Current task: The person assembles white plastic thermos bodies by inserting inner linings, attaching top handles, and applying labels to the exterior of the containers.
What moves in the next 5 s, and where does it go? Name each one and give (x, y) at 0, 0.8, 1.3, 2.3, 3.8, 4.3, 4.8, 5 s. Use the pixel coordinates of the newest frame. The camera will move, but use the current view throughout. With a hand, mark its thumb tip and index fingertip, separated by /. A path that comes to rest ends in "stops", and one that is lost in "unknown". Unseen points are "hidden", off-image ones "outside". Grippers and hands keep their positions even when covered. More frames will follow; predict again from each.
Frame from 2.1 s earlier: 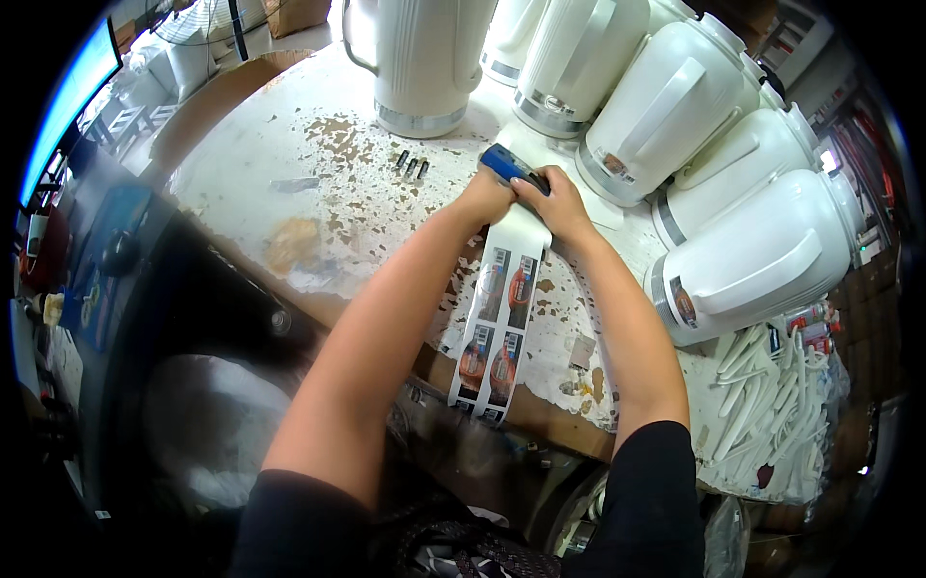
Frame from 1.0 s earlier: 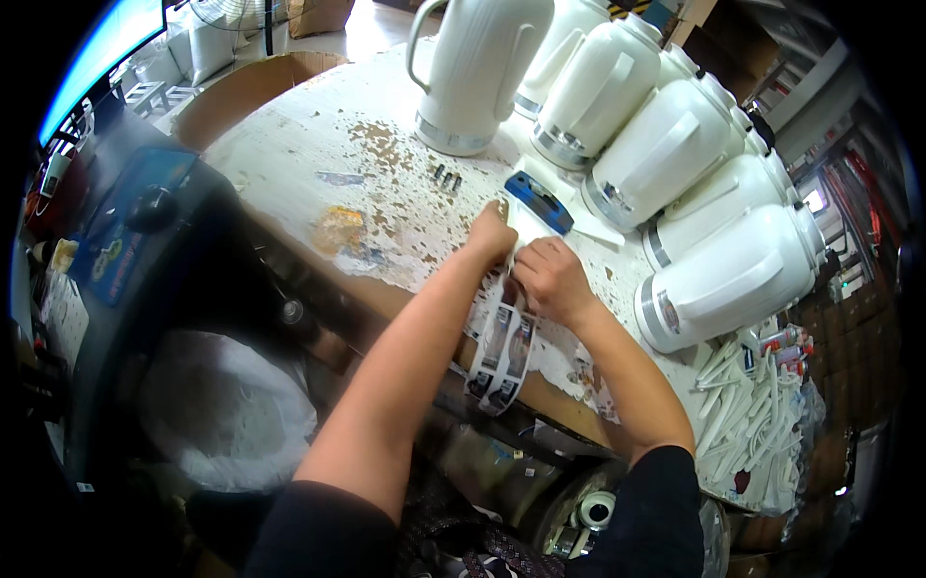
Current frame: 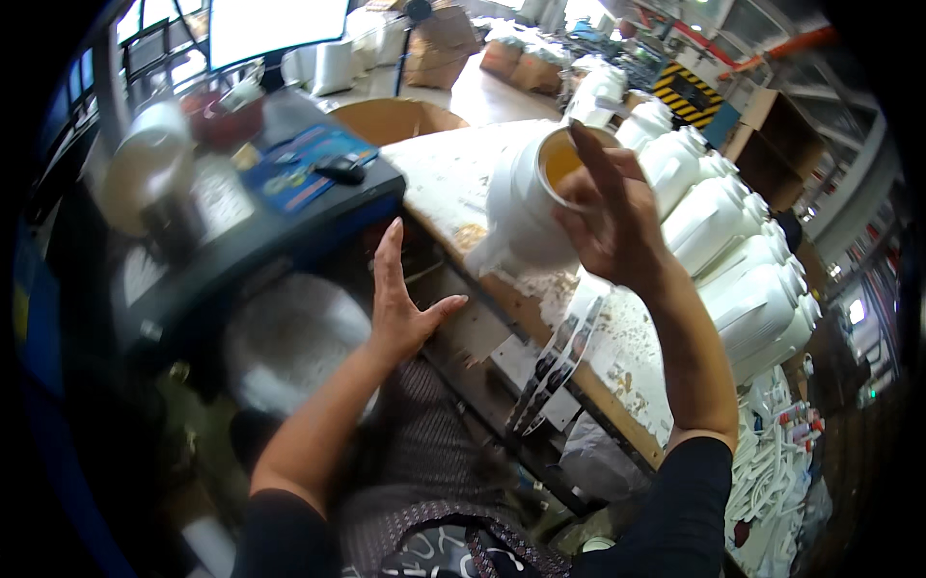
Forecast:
strip of printed labels: (564, 347) (564, 347) (564, 347) (564, 347) (560, 337) (556, 334) (583, 350) (598, 338)
white thermos with chrome band: (532, 202) (335, 421) (334, 421) (369, 416) (602, 186) (602, 186) hidden hidden
printed sticker label: (590, 156) (382, 456) (361, 468) hidden hidden hidden hidden hidden
left hand: (457, 306)/(412, 241) (285, 432)/(298, 403) (336, 472)/(334, 486) (326, 467)/(291, 426) (334, 450)/(332, 435) (338, 456)/(334, 441) (322, 449)/(316, 443) (221, 460)/(214, 455)
right hand: (569, 200)/(586, 121) (402, 446)/(406, 438) (383, 463)/(387, 459) (313, 411)/(336, 355) (592, 300)/(609, 282) (589, 300)/(589, 293) (621, 275)/(618, 270) (625, 273)/(621, 268)

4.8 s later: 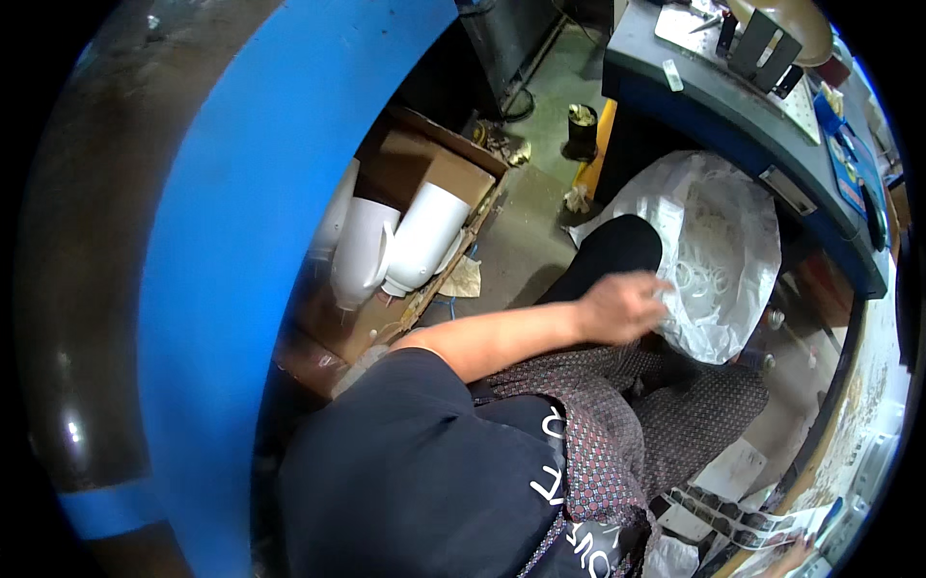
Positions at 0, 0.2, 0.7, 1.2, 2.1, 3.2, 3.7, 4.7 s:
strip of printed labels: (738, 520) (749, 532) (721, 532) (732, 530) (764, 522) stops
white thermos body: (425, 238) (425, 238) (424, 243) (596, 201) (703, 341) (700, 344) (712, 333) (680, 413)
printed sticker label: hidden hidden hidden (810, 442) (718, 438) (639, 409) hidden hidden
left hand: (652, 317)/(655, 309) (558, 202)/(557, 191) (437, 222)/(441, 210) (624, 269)/(596, 253) (599, 378)/(649, 371) (631, 386)/(618, 378) (657, 407)/(680, 309) (754, 442)/(844, 391)
right hand: (804, 537)/(808, 532) (805, 541)/(810, 534) (793, 542)/(798, 540) (799, 469)/(816, 435) (723, 452)/(736, 456) (650, 430)/(657, 437) (687, 380)/(739, 361) (767, 449)/(774, 435)

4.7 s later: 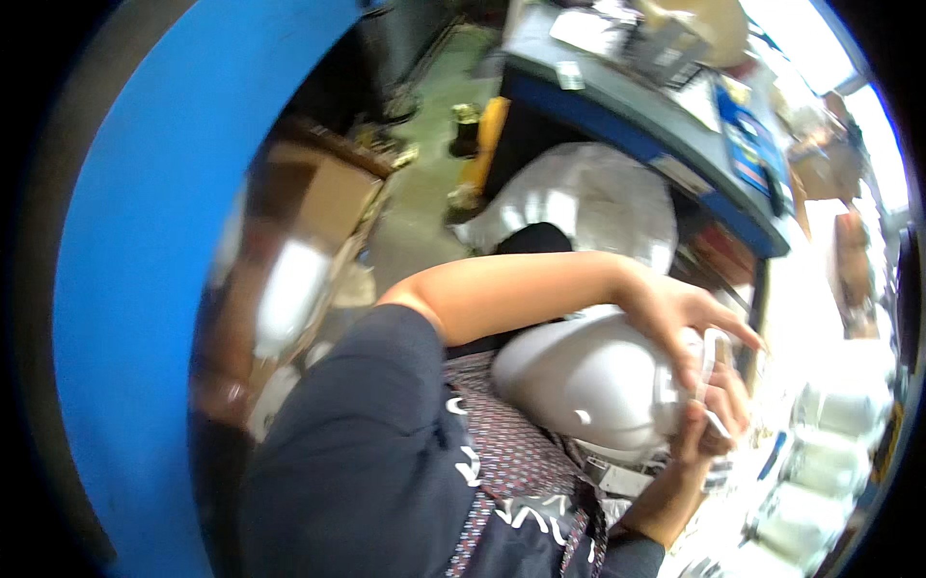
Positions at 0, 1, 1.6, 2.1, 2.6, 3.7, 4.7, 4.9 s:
white thermos body: (600, 383) (595, 296) (603, 330) (622, 380) (616, 396) (760, 289) outside (710, 14)
white thermos body: (697, 26) (697, 26) (697, 26) (697, 26) (697, 26) (697, 26) outside outside
small translucent sealing ring: hidden hidden (627, 379) (656, 366) (607, 355) hidden hidden hidden
left hand: (676, 397)/(753, 345) (570, 345)/(560, 302) (591, 357)/(574, 326) (579, 382)/(638, 322) (585, 388)/(657, 317) (669, 49)/(659, 17) (413, 126)/(404, 91) (437, 114)/(445, 99)
right hand: (691, 400)/(692, 388) (618, 276)/(616, 271) (638, 358)/(640, 377) (630, 386)/(642, 376) (590, 384)/(593, 377) (739, 324)/(771, 306) (674, 37)/(706, 26) (655, 52)/(686, 35)

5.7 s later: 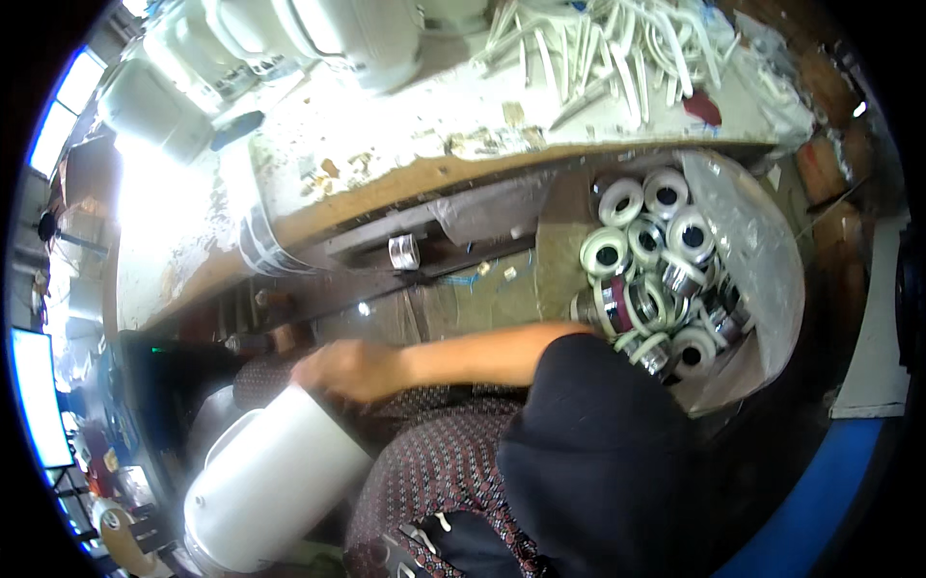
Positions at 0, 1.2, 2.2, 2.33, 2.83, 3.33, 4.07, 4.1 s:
white thermos body: (275, 480) (267, 500) (288, 506) (283, 499) (247, 530) (266, 536) (260, 551) (263, 554)
white thermos base with chrome band: hidden (298, 362) (219, 408) (212, 444) (214, 442) (227, 493) (223, 499) (228, 502)
left hand: (194, 548)/(196, 529) outside/(227, 566) outside/(294, 573) outside/(293, 562) outside/(286, 565) (301, 566)/(287, 546) (286, 568)/(266, 547) (285, 568)/(266, 547)
right hand: (337, 388)/(310, 380) (328, 308)/(318, 323) (255, 433)/(218, 395) (258, 463)/(203, 428) (273, 473)/(220, 439) (292, 505)/(223, 506) (282, 504)/(220, 512) (286, 506)/(228, 517)

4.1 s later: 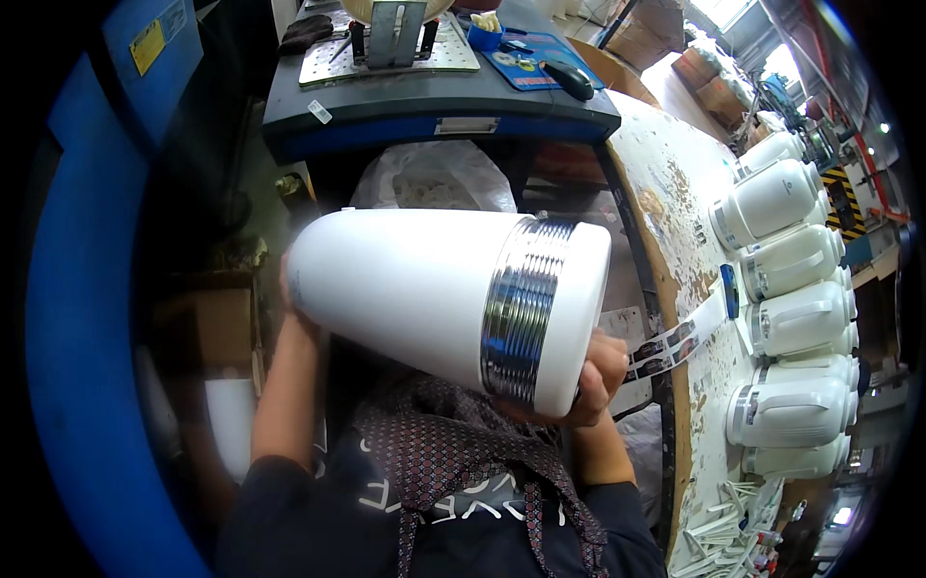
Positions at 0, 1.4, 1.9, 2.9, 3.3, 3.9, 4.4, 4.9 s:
white thermos body: (405, 292) (566, 253) (506, 276) (448, 341) (449, 331) (470, 335) (550, 350) (743, 212)
white thermos base with chrome band: (544, 315) (673, 328) hidden hidden hidden hidden hidden hidden
white plastic carry handle: hidden hidden (684, 541) (555, 186) (496, 147) (491, 193) (641, 258) hidden
left hand: (299, 238)/(337, 221) (397, 105)/(402, 99) (497, 197)/(496, 175) (457, 387)/(418, 364) (448, 344)/(443, 294) (439, 282)/(443, 240) (492, 267)/(505, 273) (483, 209)/(489, 197)
right hand: (511, 381)/(579, 361) (659, 362)/(664, 335) (691, 529)/(688, 549) (538, 285)/(535, 280) (524, 282)/(518, 265) (532, 336)/(502, 301) (552, 460)/(578, 419) (766, 275)/(735, 283)

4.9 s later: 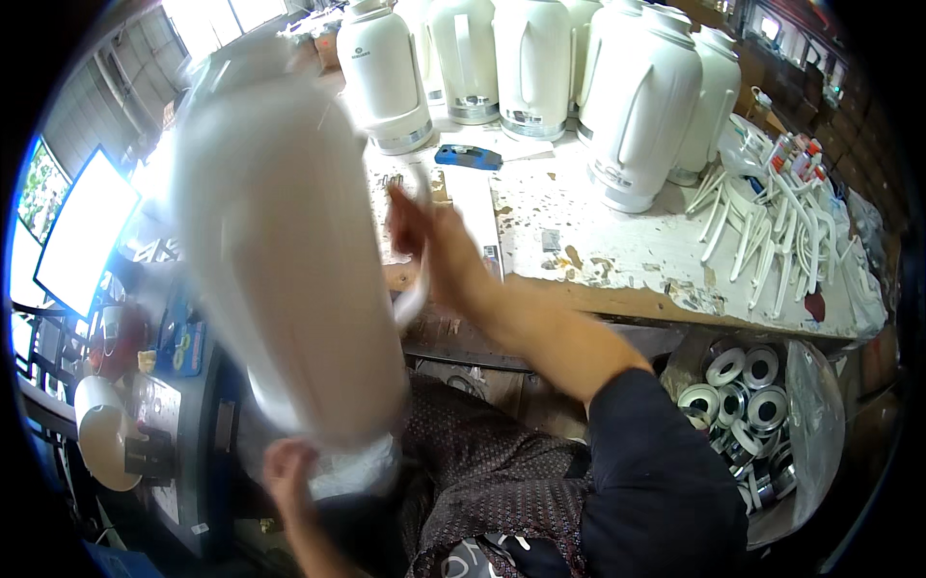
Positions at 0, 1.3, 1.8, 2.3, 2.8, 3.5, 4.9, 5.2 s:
strip of printed labels: (480, 238) (490, 260) (483, 304) (476, 277) stops
white thermos body: (289, 246) (333, 121) stops
white thermos body: outside outside outside outside (280, 525) (309, 488) (343, 537) (381, 541)
printed sticker label: hidden hidden hidden (394, 416) (393, 451) (392, 505) (445, 509) hidden
left hand: (292, 454)/(286, 440) (357, 471)/(360, 469) (343, 560)/(328, 561) outside (397, 545)/(370, 559) (411, 528)/(391, 522) (304, 501)/(259, 493) (287, 486)/(234, 473)
right hand: (387, 197)/(391, 243) (477, 241)/(478, 231) (483, 272)/(469, 252) (404, 407)/(398, 399) (367, 435)/(351, 412) (410, 486)/(408, 483) (376, 503)/(366, 487) (302, 564)/(276, 540)

